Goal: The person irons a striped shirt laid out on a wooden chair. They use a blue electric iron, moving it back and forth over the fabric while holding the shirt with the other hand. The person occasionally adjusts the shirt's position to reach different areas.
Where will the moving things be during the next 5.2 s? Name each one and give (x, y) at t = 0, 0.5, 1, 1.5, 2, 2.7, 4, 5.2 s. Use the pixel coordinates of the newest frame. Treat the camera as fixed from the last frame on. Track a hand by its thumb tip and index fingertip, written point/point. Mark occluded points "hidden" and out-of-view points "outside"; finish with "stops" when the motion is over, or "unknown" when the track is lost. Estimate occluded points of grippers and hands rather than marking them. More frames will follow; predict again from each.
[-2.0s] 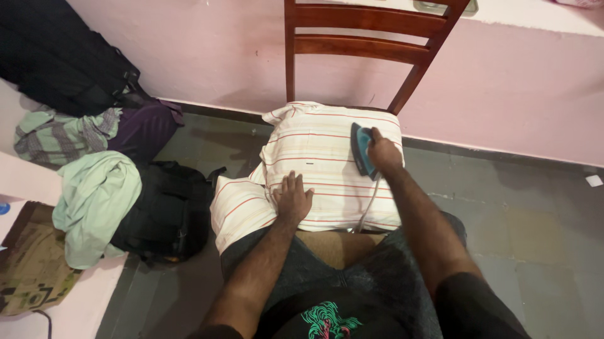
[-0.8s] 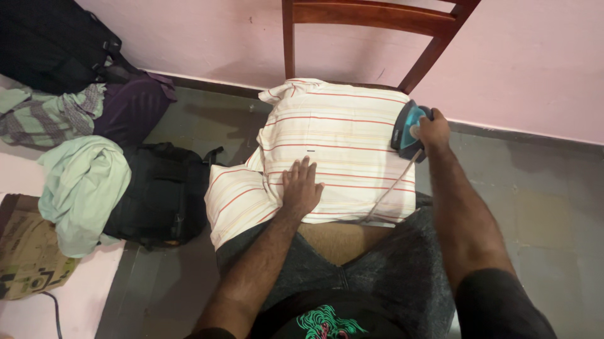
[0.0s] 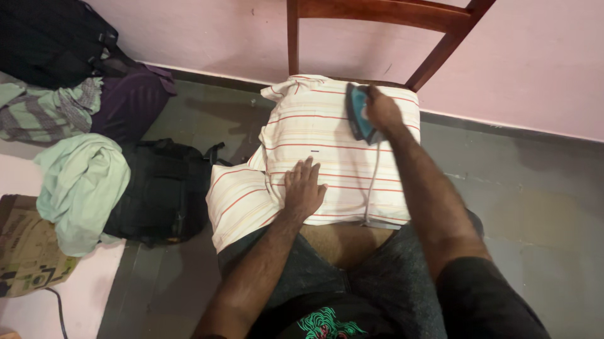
blue electric iron: (361, 113) (400, 113) (416, 120) (423, 128) (435, 146) (415, 152) (336, 165) (388, 152)
left hand: (326, 186)/(317, 164) (327, 187)/(318, 164) (327, 187)/(317, 165) (327, 188)/(317, 166) (326, 186)/(317, 165) (325, 185)/(316, 163) (315, 178)/(294, 156) (316, 179)/(297, 156)
right hand: (367, 98)/(368, 85) (409, 100)/(415, 87) (431, 108)/(437, 96) (441, 118)/(441, 109) (452, 137)/(450, 133) (429, 143)/(432, 133) (341, 164)/(348, 140) (401, 148)/(407, 129)

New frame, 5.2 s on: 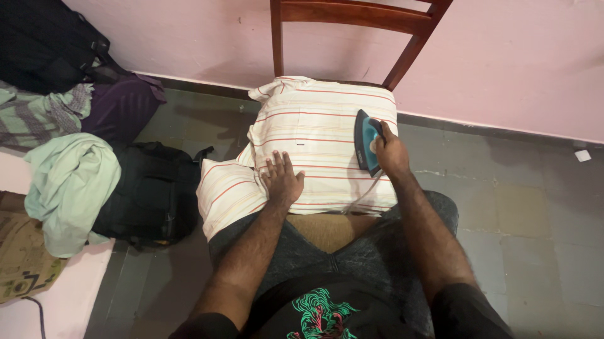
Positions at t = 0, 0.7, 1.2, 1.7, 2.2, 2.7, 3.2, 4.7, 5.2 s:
blue electric iron: (368, 142) (378, 144) (401, 153) (365, 167) (328, 183) (369, 180) (382, 179) (376, 160) (400, 171)
left hand: (303, 173)/(284, 153) (303, 173)/(283, 152) (302, 172)/(283, 151) (301, 174)/(283, 153) (305, 178)/(293, 151) (316, 205)/(308, 158) (314, 207)/(313, 162) (302, 182)/(290, 159) (300, 183)/(290, 160)
right hand: (379, 137)/(383, 121) (390, 136)/(397, 124) (416, 146)/(416, 138) (375, 171)/(383, 155) (332, 191)/(340, 163) (375, 186)/(393, 166) (389, 181)/(406, 166) (381, 145)/(390, 145) (412, 158)/(416, 162)

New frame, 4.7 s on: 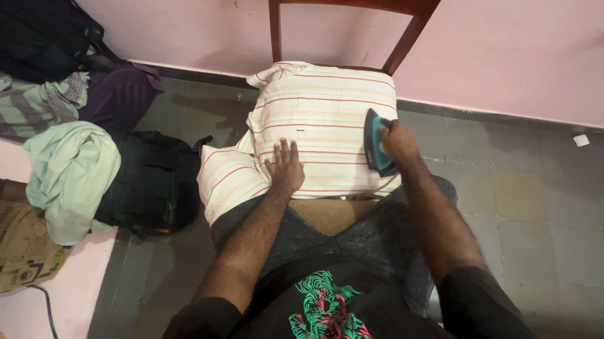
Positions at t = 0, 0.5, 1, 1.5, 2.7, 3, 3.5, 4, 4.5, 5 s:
blue electric iron: (378, 142) (402, 153) (345, 126) (318, 119) (352, 105) (343, 103) (340, 104) (380, 103) (396, 104) (401, 109)
left hand: (304, 164)/(292, 142) (302, 165)/(291, 143) (303, 164)/(293, 141) (302, 164)/(292, 141) (316, 141)/(304, 122) (325, 113)/(319, 91) (319, 114)/(312, 92) stops
right hand: (383, 127)/(392, 126) (414, 140)/(418, 144) (348, 126)/(355, 115) (321, 111)/(328, 104) (353, 89)/(361, 89) (347, 95)/(353, 94) (343, 94)/(351, 94) (384, 86)/(392, 81) (401, 88)/(409, 88) (409, 94)/(415, 96)

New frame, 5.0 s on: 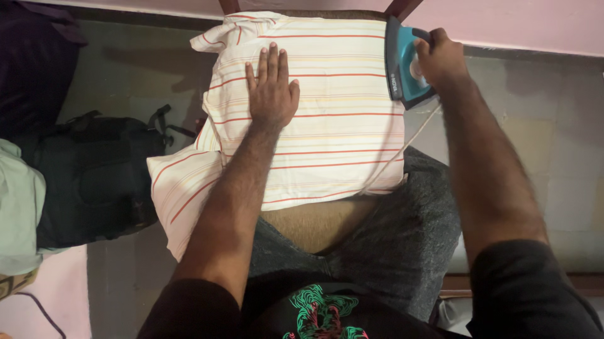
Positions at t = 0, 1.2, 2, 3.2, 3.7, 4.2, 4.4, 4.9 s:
blue electric iron: (408, 64) (408, 109) (415, 100) (331, 154) (388, 127) (321, 136) (303, 149) (302, 150)
left hand: (296, 83)/(281, 51) (295, 80)/(280, 46) (295, 81)/(280, 47) (288, 150)/(262, 116) (283, 140)/(250, 112) (263, 128)/(251, 105) (262, 129)/(252, 108) (267, 134)/(265, 112)
right hand: (421, 42)/(429, 41) (420, 91)/(427, 86) (428, 81)/(429, 81) (338, 161)/(345, 133) (402, 117)/(415, 105) (327, 137)/(334, 110) (304, 152)/(315, 124) (305, 149)/(314, 125)

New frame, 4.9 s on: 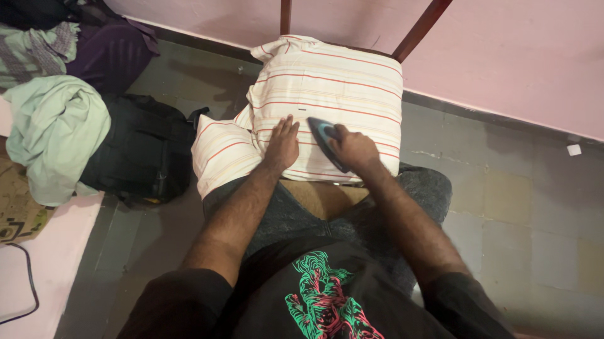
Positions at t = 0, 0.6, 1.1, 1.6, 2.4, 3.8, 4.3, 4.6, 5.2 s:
blue electric iron: (327, 142) (374, 137) (375, 140) (352, 153) (393, 149) (370, 107) (365, 109) (370, 108) (370, 107)
left hand: (295, 140)/(297, 123) (298, 143)/(298, 123) (298, 141)/(298, 123) (298, 143)/(298, 123) (297, 143)/(298, 123) (303, 141)/(297, 122) (321, 131)/(308, 104) stops
right hand: (330, 139)/(338, 127) (379, 123)/(391, 123) (378, 130)/(388, 124) (357, 151)/(366, 138) (405, 133)/(411, 137) (374, 90)/(385, 93) (369, 96)/(379, 92) (373, 93)/(384, 95) (374, 93)/(384, 94)

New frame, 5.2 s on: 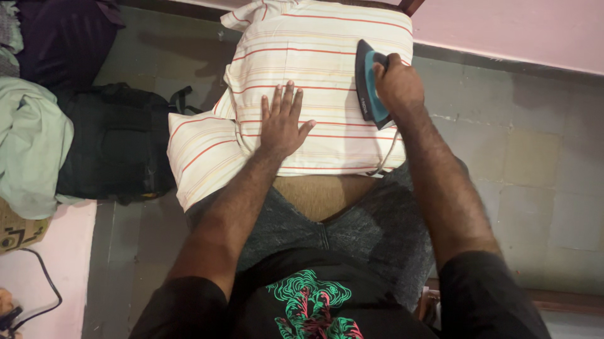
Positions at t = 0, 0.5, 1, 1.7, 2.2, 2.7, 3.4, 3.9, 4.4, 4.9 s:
blue electric iron: (372, 83) (377, 82) (396, 77) (424, 95) (399, 63) (423, 63) (436, 89) (409, 119) (378, 87) (275, 80)
left hand: (315, 123)/(299, 89) (316, 123)/(300, 88) (316, 123)/(300, 89) (316, 124)/(301, 89) (315, 123)/(299, 88) (314, 121)/(299, 87) (314, 120)/(298, 86) (314, 120)/(300, 88) (283, 97)/(257, 80) (265, 99)/(245, 89)
right hand: (377, 64)/(391, 63) (381, 62)/(395, 61) (410, 51)/(421, 54) (437, 70)/(442, 77) (407, 35)/(412, 35) (438, 36)/(436, 44) (457, 62)/(453, 72) (422, 98)/(430, 102) (381, 89)/(394, 70) (269, 74)/(273, 57)

